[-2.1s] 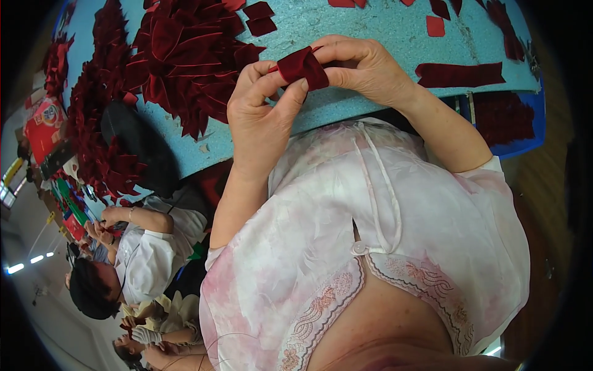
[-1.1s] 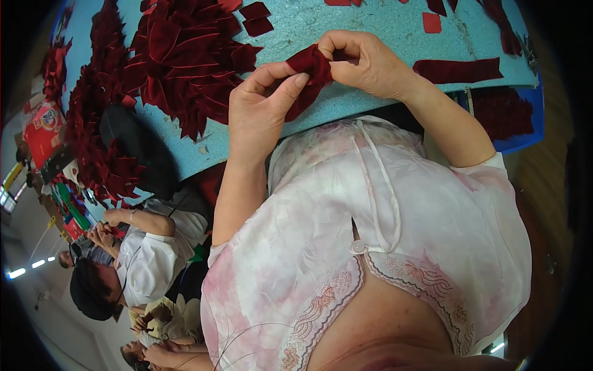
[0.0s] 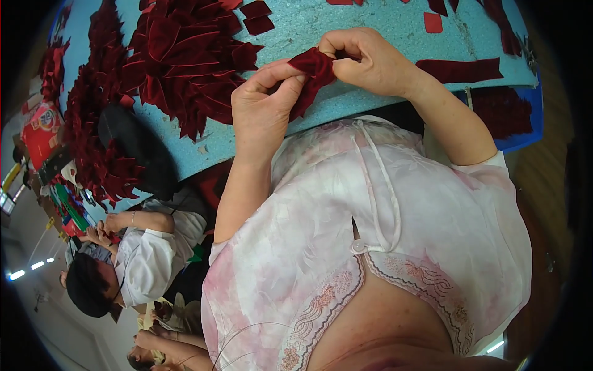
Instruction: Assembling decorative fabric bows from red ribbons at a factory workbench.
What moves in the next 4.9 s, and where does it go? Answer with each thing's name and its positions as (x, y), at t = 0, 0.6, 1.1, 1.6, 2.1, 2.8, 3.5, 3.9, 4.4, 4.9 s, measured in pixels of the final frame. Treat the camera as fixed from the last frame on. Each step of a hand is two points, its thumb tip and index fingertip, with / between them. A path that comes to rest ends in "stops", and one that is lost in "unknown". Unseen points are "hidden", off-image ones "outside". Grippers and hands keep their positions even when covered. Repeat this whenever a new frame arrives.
dark red velvet ribbon bow: (312, 70) (309, 70) (314, 73) (309, 76) (305, 74) (302, 72) (303, 77) (303, 78) (309, 83) (303, 81)
left hand: (300, 76)/(302, 67) (296, 75)/(295, 64) (305, 75)/(292, 49) (300, 77)/(291, 54) (299, 77)/(288, 53) (300, 77)/(287, 54) (292, 78)/(283, 67) (285, 74)/(278, 66) (292, 76)/(286, 70) (293, 76)/(282, 64)
right hand: (335, 67)/(332, 68) (332, 66)/(319, 62) (340, 68)/(324, 67) (344, 73)/(330, 70) (338, 74)/(323, 72) (328, 68)/(316, 66) (329, 80)/(319, 75) (335, 83)/(325, 79) (344, 83)/(332, 78) (339, 80)/(327, 77)

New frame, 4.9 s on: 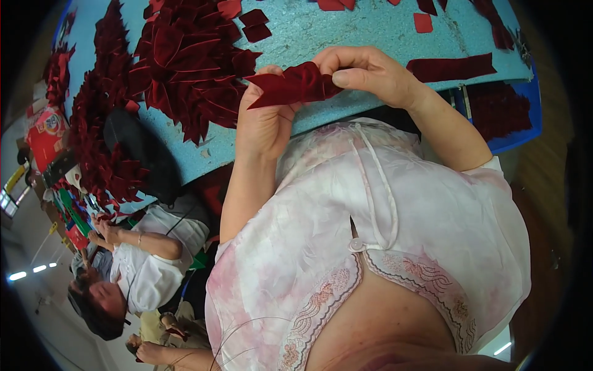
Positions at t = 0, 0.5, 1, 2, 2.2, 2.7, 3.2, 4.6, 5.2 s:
dark red velvet ribbon bow: (300, 84) (298, 83) (305, 79) (302, 78) (297, 81) (312, 82) (302, 73) (307, 63) (326, 70)
left hand: (290, 80)/(280, 69) (290, 83)/(270, 71) (296, 85)/(275, 74) (292, 94)/(284, 82) (304, 96)/(294, 86) (305, 93)/(299, 83) (296, 82)/(294, 79) (289, 69)/(298, 72) (310, 72)/(320, 73)
right hand: (334, 82)/(322, 80) (331, 82)/(323, 81) (341, 75)/(321, 78) (336, 80)/(323, 80) (332, 82)/(320, 83) (349, 68)/(319, 77) (330, 74)/(312, 70) (332, 62)/(314, 49) (336, 63)/(346, 44)

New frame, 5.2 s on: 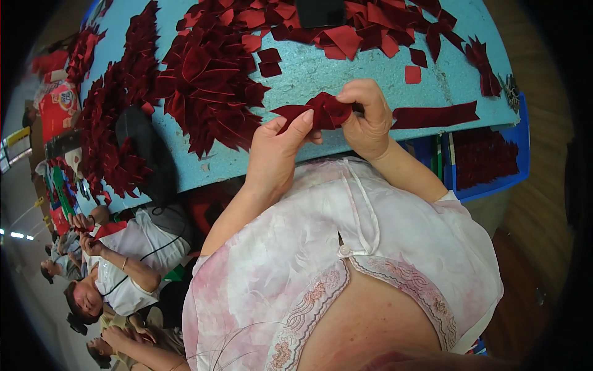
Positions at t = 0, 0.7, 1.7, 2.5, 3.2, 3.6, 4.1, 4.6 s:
dark red velvet ribbon bow: (322, 111) (319, 103) (325, 112) (330, 102) (325, 97) (331, 98) (333, 113) (329, 117)
left hand: (308, 111)/(316, 113) (302, 107)/(318, 106) (318, 126)/(319, 115) (316, 120)/(316, 116) (311, 115)/(312, 109) (294, 109)/(294, 98) (318, 102)/(321, 87) (313, 101)/(319, 92)
right hand: (330, 106)/(341, 91) (330, 99)/(342, 94) (333, 107)/(346, 101) (335, 93)/(348, 90) (331, 87)/(349, 88) (335, 85)/(356, 80) (330, 103)/(351, 90) (325, 108)/(346, 98)

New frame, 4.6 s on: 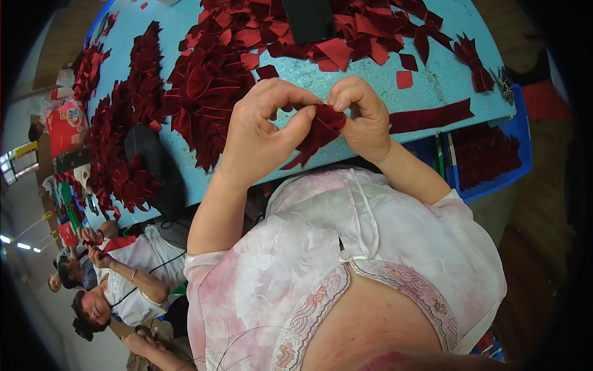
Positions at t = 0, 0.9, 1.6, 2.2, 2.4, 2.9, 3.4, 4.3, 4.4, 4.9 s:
dark red velvet ribbon bow: (323, 126) (304, 112) (315, 112) (320, 93) (319, 89) (321, 83) (331, 63) (343, 62) stops
left hand: (308, 111)/(312, 102) (291, 94)/(297, 89) (306, 101)/(305, 91) (290, 101)/(279, 88) (300, 109)/(281, 94) (314, 112)/(307, 111) (306, 94)/(311, 85) (324, 87)/(320, 72) stops
right hand: (320, 117)/(339, 107) (327, 100)/(330, 90) (314, 101)/(312, 86) (333, 80)/(329, 68) (335, 77)/(332, 65) (333, 70)/(337, 63) (343, 59)/(354, 42) (359, 58)/(366, 44) stops

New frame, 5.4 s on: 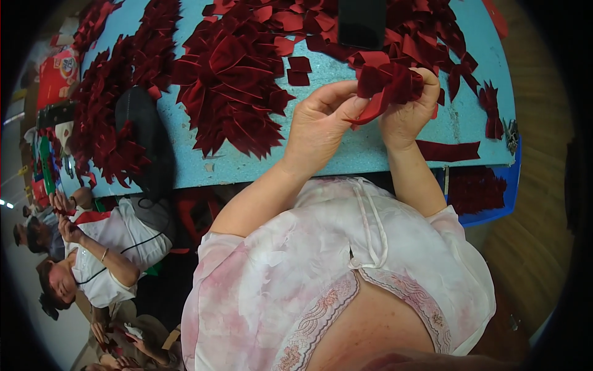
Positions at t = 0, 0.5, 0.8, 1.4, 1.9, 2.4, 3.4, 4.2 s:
dark red velvet ribbon bow: (388, 85) (384, 76) (373, 74) (348, 87) (329, 91) (336, 89) (350, 67) (336, 82)
left hand: (362, 98)/(364, 83) (358, 95)/(359, 81) (349, 85)/(350, 74) (326, 94)/(328, 76) (311, 94)/(310, 81) (315, 86)/(319, 84) (331, 61)/(336, 55) (320, 68)/(326, 69)
right hand: (402, 83)/(411, 71) (402, 74)/(412, 67) (391, 71)/(401, 64) (366, 82)/(379, 74) (345, 89)/(362, 79) (344, 90)/(363, 78) (360, 70)/(381, 65) (344, 82)/(361, 74)

